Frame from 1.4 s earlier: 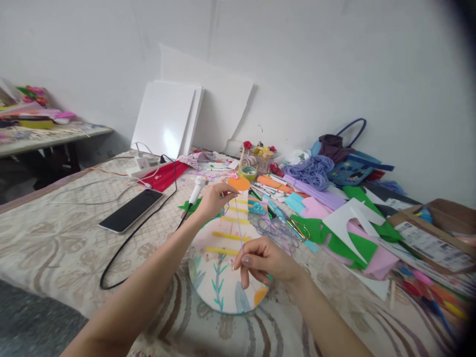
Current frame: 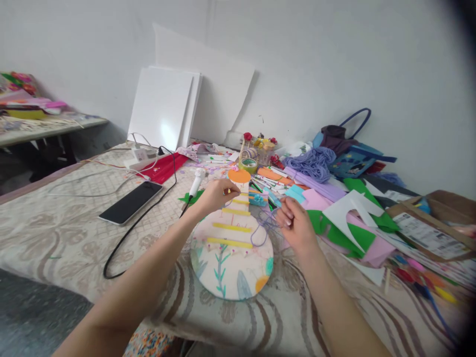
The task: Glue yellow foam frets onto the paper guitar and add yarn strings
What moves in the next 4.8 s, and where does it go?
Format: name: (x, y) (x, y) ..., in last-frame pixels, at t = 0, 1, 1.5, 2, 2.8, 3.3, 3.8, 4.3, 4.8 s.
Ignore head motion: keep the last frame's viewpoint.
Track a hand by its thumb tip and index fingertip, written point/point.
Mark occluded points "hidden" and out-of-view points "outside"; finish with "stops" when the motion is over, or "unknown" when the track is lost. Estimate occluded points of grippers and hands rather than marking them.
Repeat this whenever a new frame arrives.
purple yarn strand: (262, 224) (270, 208) (254, 215) (270, 215) (261, 217) (257, 223) (244, 217) (256, 209) (274, 218)
left hand: (238, 194)/(240, 195) (225, 173)/(226, 182) (255, 205)/(248, 215) (242, 197)/(240, 206) (258, 217)/(264, 206) (260, 216)/(264, 212) (254, 206)/(247, 210) (252, 207)/(249, 212) (242, 205)/(239, 207)
right hand: (286, 198)/(283, 204) (307, 196)/(307, 200) (257, 214)/(253, 211) (285, 200)/(287, 207) (263, 210)/(263, 216) (265, 208)/(264, 214) (262, 212)/(262, 216) (274, 205)/(273, 211) (294, 199)/(294, 204)

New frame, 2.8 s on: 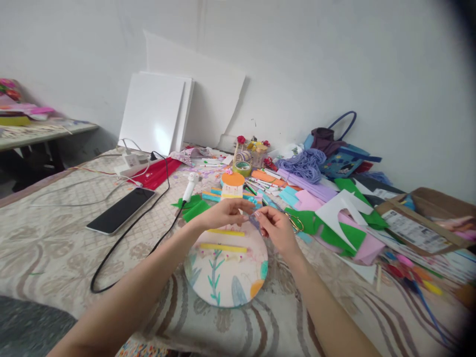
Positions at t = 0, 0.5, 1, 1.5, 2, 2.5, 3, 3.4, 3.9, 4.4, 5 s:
purple yarn strand: (254, 220) (250, 226) (238, 221) (249, 212) (268, 220) (264, 220) (245, 216) (247, 207) (251, 207) (222, 216) (227, 216)
left hand: (251, 221)/(257, 209) (253, 219)/(257, 215) (246, 209)/(241, 213) (245, 211)/(242, 216) (235, 209)/(232, 211) (238, 208)/(225, 217) (242, 211)/(229, 219) (224, 181)/(219, 190) (210, 185)/(215, 206) (201, 226)/(202, 221) (199, 239)/(203, 239)
right hand: (256, 213)/(256, 219) (258, 211)/(257, 217) (255, 215)/(255, 220) (266, 208)/(266, 213) (286, 201)/(286, 206) (271, 208)/(270, 206) (247, 220)/(247, 223) (257, 214)/(257, 218) (265, 212)/(261, 209) (225, 228)/(223, 229) (213, 239)/(212, 246)

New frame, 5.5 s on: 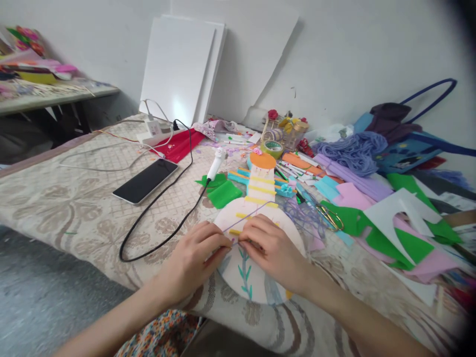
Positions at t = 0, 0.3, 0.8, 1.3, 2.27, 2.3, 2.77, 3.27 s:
purple yarn strand: (266, 203) (266, 203) (267, 204) (263, 197) (231, 190) (232, 191) (246, 194) (268, 192)
white hot glue gun: (218, 159) (218, 159) (218, 159) (218, 159) (222, 154) (223, 152) (266, 120) (378, 95)
left hand: (226, 246)/(231, 249) (226, 245)/(229, 252) (230, 248)/(231, 251) (209, 225)/(212, 229) (203, 184)/(203, 196) (203, 185)/(203, 196) (212, 203)/(216, 209) (220, 196)/(219, 203)
right hand: (242, 240)/(241, 248) (252, 249)/(244, 252) (243, 271)/(234, 253) (254, 215)/(246, 216) (214, 153)/(215, 157) (215, 151)/(217, 155) (250, 126)/(247, 129) (355, 107)/(337, 106)

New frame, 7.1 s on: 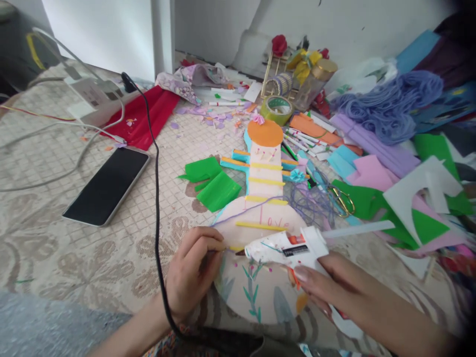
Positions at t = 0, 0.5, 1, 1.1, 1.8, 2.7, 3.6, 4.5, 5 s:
purple yarn strand: (274, 198) (272, 198) (272, 199) (272, 199) (271, 198) (272, 199) (234, 218) stops
white hot glue gun: (294, 252) (292, 252) (285, 253) (285, 253) (283, 254) (325, 234) (270, 165) (198, 148) (193, 143)
left hand: (217, 248)/(225, 254) (218, 252)/(226, 261) (220, 251)/(227, 261) (220, 252)/(227, 262) (220, 252)/(226, 262) (222, 255)/(230, 262) stops
right hand: (297, 264)/(324, 302) (297, 274)/(319, 296) (289, 271)/(301, 292) (288, 271)/(307, 294) (284, 270)/(304, 297) (314, 247)/(332, 289) (259, 163)/(264, 192) (185, 157)/(192, 153) (183, 145)/(189, 149)

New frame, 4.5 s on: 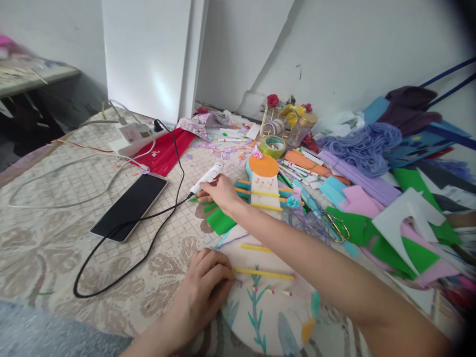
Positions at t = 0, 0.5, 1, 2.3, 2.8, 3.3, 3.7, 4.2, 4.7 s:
purple yarn strand: (237, 238) (237, 238) (235, 239) (270, 222) stops
white hot glue gun: (210, 177) (206, 172) stops
left hand: (229, 276)/(236, 283) (229, 276)/(235, 283) (229, 277)/(235, 284) (229, 279)/(236, 282) (230, 277)/(236, 280) (229, 279)/(236, 281) (230, 281)/(237, 279) (226, 284)/(235, 283) (226, 289)/(236, 286)
right hand: (198, 183)/(205, 181) (197, 173)/(203, 177) (191, 174)/(202, 175) (272, 316)/(247, 286) (271, 315)/(246, 288) (269, 315)/(248, 289) (269, 314)/(247, 289) (267, 317)/(248, 289) (267, 319)/(248, 289)

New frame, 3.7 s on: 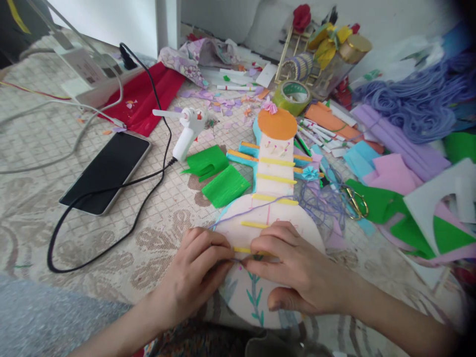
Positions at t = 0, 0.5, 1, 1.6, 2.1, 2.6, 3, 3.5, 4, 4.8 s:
left hand: (227, 260)/(235, 260) (222, 263)/(232, 264) (222, 268)/(233, 267) (221, 269)/(237, 264) (221, 268)/(237, 264) (222, 267)/(236, 264) (219, 270)/(236, 266) (222, 270)/(236, 265) (222, 269)/(236, 264) (220, 269)/(230, 272)
right hand: (274, 315)/(246, 270) (271, 317)/(247, 270) (269, 319)/(246, 270) (273, 318)/(246, 272) (270, 315)/(246, 270) (267, 313)/(246, 270) (267, 311)/(245, 270) (270, 296)/(246, 262) (262, 291)/(246, 270) (269, 264)/(245, 271)

